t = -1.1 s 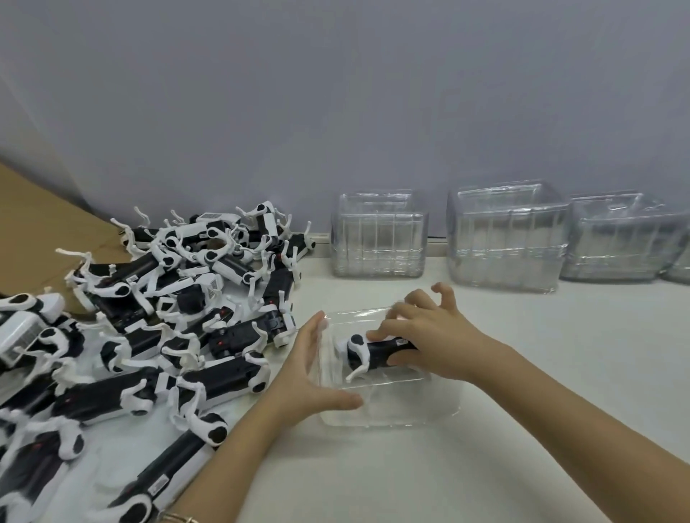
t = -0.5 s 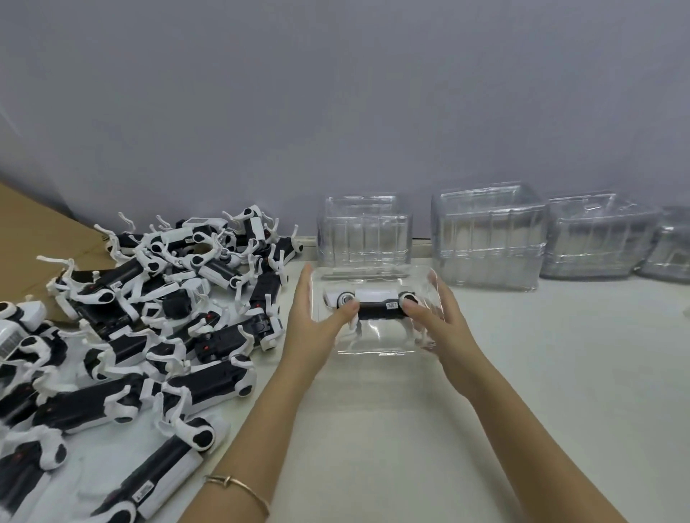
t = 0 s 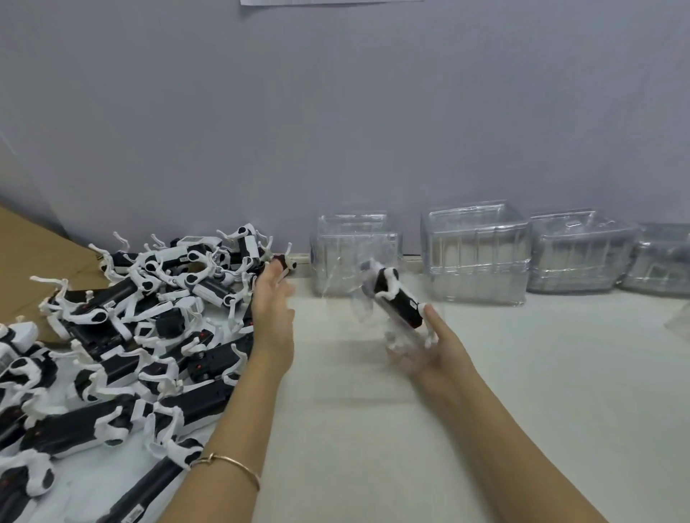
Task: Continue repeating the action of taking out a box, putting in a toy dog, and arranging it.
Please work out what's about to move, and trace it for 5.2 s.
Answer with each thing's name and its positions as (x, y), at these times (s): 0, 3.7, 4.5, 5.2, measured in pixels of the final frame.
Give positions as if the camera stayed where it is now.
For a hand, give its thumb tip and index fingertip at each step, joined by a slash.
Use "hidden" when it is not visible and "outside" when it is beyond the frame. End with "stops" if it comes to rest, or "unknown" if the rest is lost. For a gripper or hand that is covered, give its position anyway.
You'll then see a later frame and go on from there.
clear plastic tray: (392, 307) (624, 306) hidden hidden
clear plastic tray: hidden hidden (361, 249) (378, 191)
stack of clear plastic trays: (356, 251) (361, 274) (366, 279) (366, 271)
left hand: (294, 279)/(291, 258) (375, 357)/(370, 329) (385, 339)/(355, 282) (381, 322)/(364, 273)
right hand: (415, 308)/(407, 311) (356, 287)/(337, 237) (359, 273)/(346, 257) (389, 236)/(384, 200)

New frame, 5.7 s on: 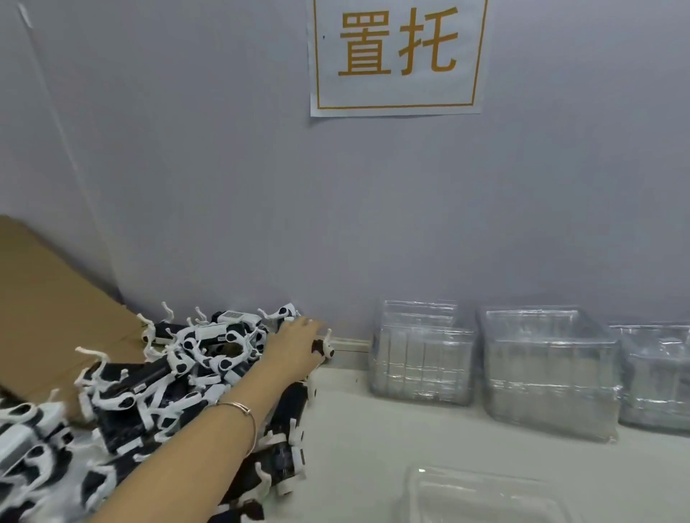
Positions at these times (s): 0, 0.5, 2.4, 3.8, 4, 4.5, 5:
black and white toy robot dog: hidden hidden hidden (472, 366) (462, 385) (443, 383) (480, 385)

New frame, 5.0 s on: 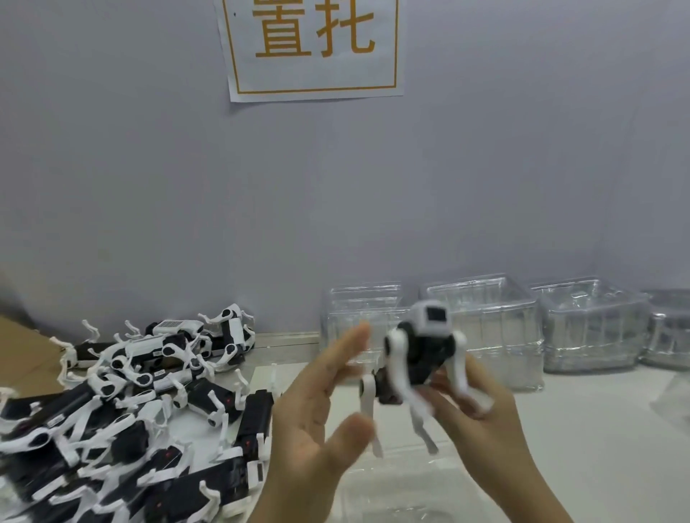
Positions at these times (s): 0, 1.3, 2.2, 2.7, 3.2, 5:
black and white toy robot dog: (415, 358) (410, 502) (388, 408) (395, 427) (390, 394) hidden
clear plastic tray: (415, 491) outside (388, 412) (432, 431) (378, 400) hidden
left hand: (386, 416)/(368, 329) outside/(340, 444) (366, 399)/(309, 332) (407, 468)/(393, 385) (356, 431)/(361, 370) unknown
right hand: (407, 387)/(412, 359) (407, 500)/(386, 467) (411, 415)/(431, 381) unknown

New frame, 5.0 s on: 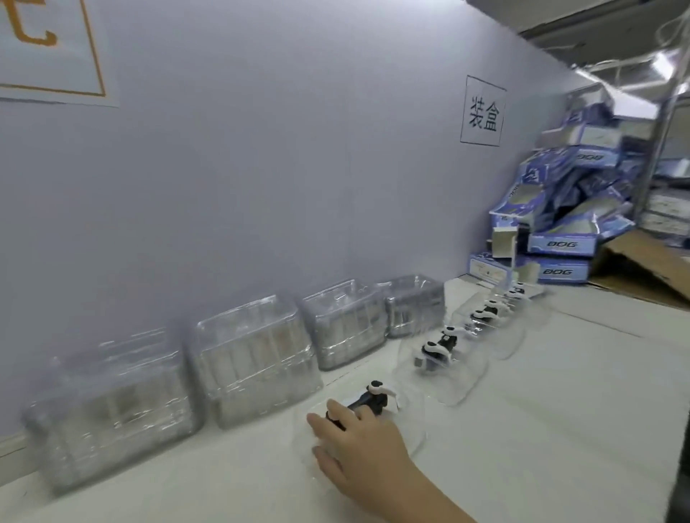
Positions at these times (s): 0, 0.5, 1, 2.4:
black and white toy robot dog: (440, 347) (448, 336) (458, 320) hidden
clear plastic tray: (442, 364) (449, 348) (456, 331) hidden

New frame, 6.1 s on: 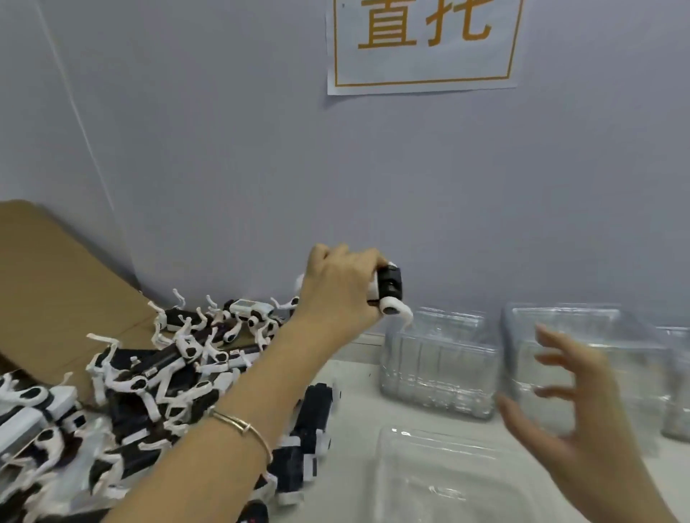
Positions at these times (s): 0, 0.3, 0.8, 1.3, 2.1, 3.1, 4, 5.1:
black and white toy robot dog: hidden (457, 392) (481, 362) (439, 368) (427, 374) (457, 473) (461, 421) (449, 400)
clear plastic tray: (453, 480) (453, 480) (453, 480) (453, 480) (453, 480) (476, 517) (474, 437) (479, 444)

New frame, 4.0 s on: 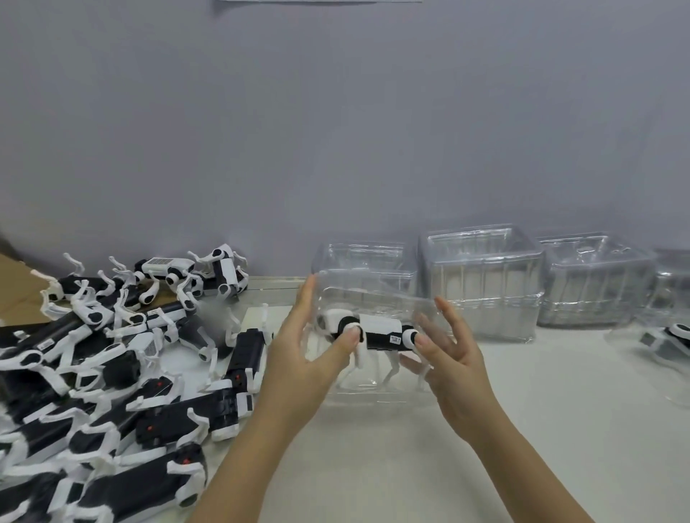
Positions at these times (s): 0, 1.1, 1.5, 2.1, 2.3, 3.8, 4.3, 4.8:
black and white toy robot dog: (673, 340) (673, 340) (673, 340) (673, 340) (673, 340) (673, 340) outside outside
clear plastic tray: (658, 354) (658, 354) (658, 354) (658, 354) (658, 354) (658, 354) outside outside
black and white toy robot dog: (373, 333) (358, 315) (355, 333) (365, 321) (385, 304) hidden hidden hidden
clear plastic tray: (375, 340) (374, 341) (335, 334) (359, 338) (389, 326) hidden hidden (590, 368)
left hand: (365, 323)/(322, 266) (368, 344)/(357, 313) (349, 362)/(363, 328) unknown
right hand: (412, 341)/(433, 293) (431, 328)/(394, 319) (372, 402)/(351, 311) (411, 334)/(413, 284) (434, 328)/(455, 254) unknown

